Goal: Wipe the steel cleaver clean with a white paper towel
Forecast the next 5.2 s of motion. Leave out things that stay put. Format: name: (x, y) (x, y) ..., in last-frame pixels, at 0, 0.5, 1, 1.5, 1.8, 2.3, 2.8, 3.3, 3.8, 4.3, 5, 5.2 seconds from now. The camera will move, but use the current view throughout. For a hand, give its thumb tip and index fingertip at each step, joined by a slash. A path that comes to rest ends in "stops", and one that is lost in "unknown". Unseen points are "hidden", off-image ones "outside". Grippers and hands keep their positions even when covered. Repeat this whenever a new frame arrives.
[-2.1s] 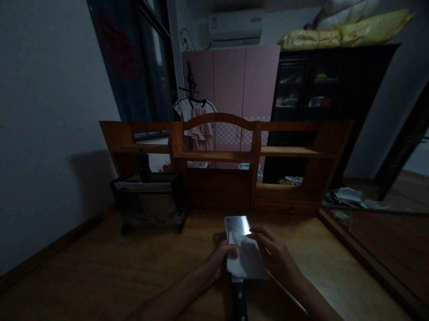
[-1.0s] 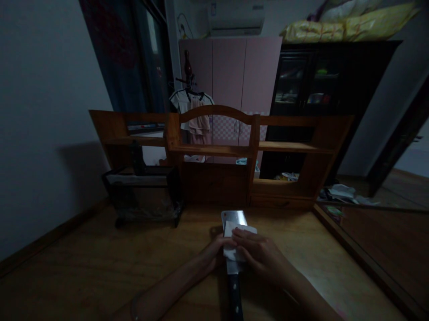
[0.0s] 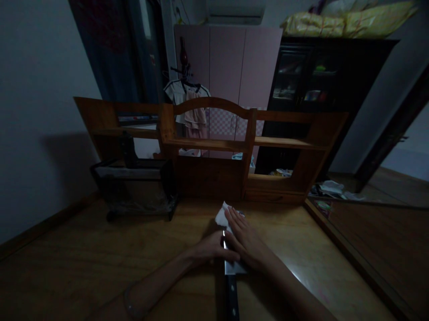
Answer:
white paper towel: (233, 216) (240, 211) (260, 208) (255, 208) (253, 209) (227, 218) (230, 213) (241, 212) (224, 219) (229, 214) (239, 212) (236, 212)
left hand: (241, 261)/(245, 248) (238, 257)/(242, 241) (239, 257)/(242, 241) (238, 257)/(241, 239) (239, 257)/(242, 240) (237, 258)/(242, 237) (239, 258)/(244, 239) (239, 257)/(242, 240) (237, 258)/(241, 236) (240, 258)/(244, 235) (239, 258)/(242, 241) (239, 258)/(243, 240)

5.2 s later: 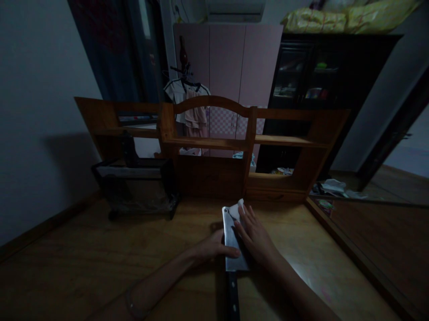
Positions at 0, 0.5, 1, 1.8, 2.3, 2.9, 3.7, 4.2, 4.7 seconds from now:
white paper towel: (237, 210) (226, 217) (235, 213) (238, 212) (225, 215) (240, 207) (240, 210) (241, 210) (242, 214)
left hand: (240, 256)/(244, 239) (240, 256)/(244, 243) (241, 256)/(244, 241) (240, 255)/(243, 239) (238, 257)/(244, 247) (240, 256)/(244, 238) stops
right hand: (237, 226)/(239, 206) (230, 234)/(227, 212) (237, 226)/(236, 210) (240, 223)/(237, 211) (229, 236)/(227, 211) (243, 222)/(239, 207) (246, 217)/(241, 205) (247, 217)/(244, 206) (249, 220)/(243, 214)

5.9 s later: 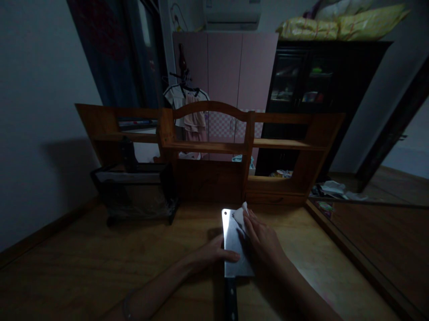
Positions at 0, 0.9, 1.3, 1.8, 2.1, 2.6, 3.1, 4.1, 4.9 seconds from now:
white paper towel: (241, 216) (226, 221) (228, 219) (238, 219) (226, 225) (234, 222) (238, 229) (236, 221) (227, 229)
left hand: (239, 260)/(243, 243) (236, 262)/(243, 248) (239, 260)/(242, 247) (240, 260)/(244, 243) (238, 261)/(241, 252) (240, 261)/(245, 244) (239, 261)/(244, 247) (238, 254)/(240, 241) (236, 256)/(238, 236)
right hand: (247, 222)/(242, 212) (230, 241)/(224, 218) (233, 233)/(227, 214) (244, 231)/(238, 217) (233, 240)/(226, 220) (242, 232)/(234, 219) (241, 235)/(238, 234) (242, 229)/(234, 219) (233, 238)/(226, 224)

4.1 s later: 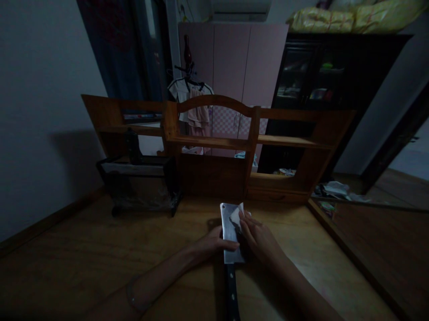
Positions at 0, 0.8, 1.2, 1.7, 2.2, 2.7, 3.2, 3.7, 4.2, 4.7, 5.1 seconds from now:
steel cleaver with black handle: (232, 251) (230, 249) (230, 247) (229, 248) (231, 247) (229, 236) (228, 239) (230, 243) stops
white paper towel: (238, 216) (228, 223) (235, 222) (225, 226) (235, 223) (216, 238) (231, 217) (236, 213) (235, 212) (236, 218) (235, 213)
left hand: (239, 248)/(241, 235) (236, 250)/(239, 231) (238, 248)/(240, 234) (236, 242)/(242, 225) (229, 238)/(236, 230) (218, 209)/(231, 225) (218, 208)/(235, 213) (224, 212)/(239, 217) stops
right hand: (243, 224)/(236, 214) (235, 232)/(227, 218) (240, 226)/(235, 225) (231, 241)/(223, 223) (243, 230)/(234, 219) (226, 251)/(215, 230) (239, 232)/(235, 214) (241, 227)/(238, 210) (241, 228)/(239, 210) (243, 224)/(236, 215) (241, 224)/(238, 210)

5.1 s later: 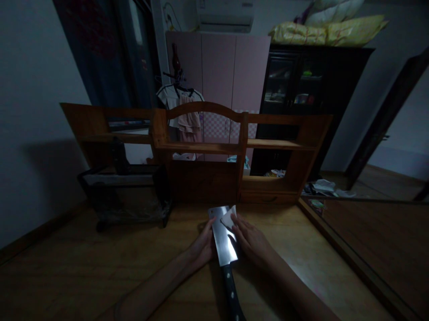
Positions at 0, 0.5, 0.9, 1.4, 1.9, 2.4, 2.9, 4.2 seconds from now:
white paper towel: (229, 218) (228, 218) (230, 218) (231, 226) (232, 228) (231, 223) (230, 217) (230, 222)
left hand: (218, 219)/(232, 223) (219, 219)/(232, 221) (223, 220)/(236, 223) (220, 219)/(234, 225) (220, 218)/(235, 225) (223, 225)/(231, 228) stops
right hand: (235, 229)/(232, 215) (235, 228)/(231, 216) (237, 224)/(233, 215) (239, 224)/(236, 237) (240, 226)/(239, 239) (241, 225)/(234, 221) (239, 224)/(232, 215) (236, 231)/(233, 218)

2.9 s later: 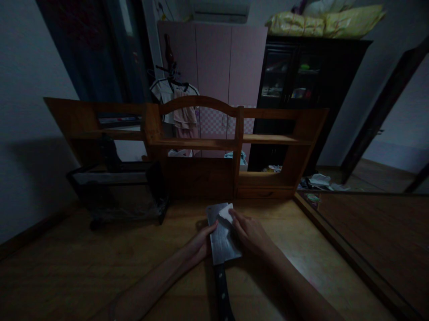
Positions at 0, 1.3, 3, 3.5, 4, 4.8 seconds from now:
white paper towel: (227, 213) (226, 218) (224, 217) (218, 230) (222, 233) (222, 214)
left hand: (220, 223)/(228, 226) (220, 223)/(226, 224) (216, 215)/(230, 220) (215, 216)/(226, 223) (216, 219)/(227, 221) (218, 221)/(227, 223)
right hand: (235, 220)/(229, 210) (232, 226)/(229, 214) (229, 231)/(225, 213) (220, 240)/(212, 224) (228, 238)/(219, 230) (228, 225)/(223, 211)

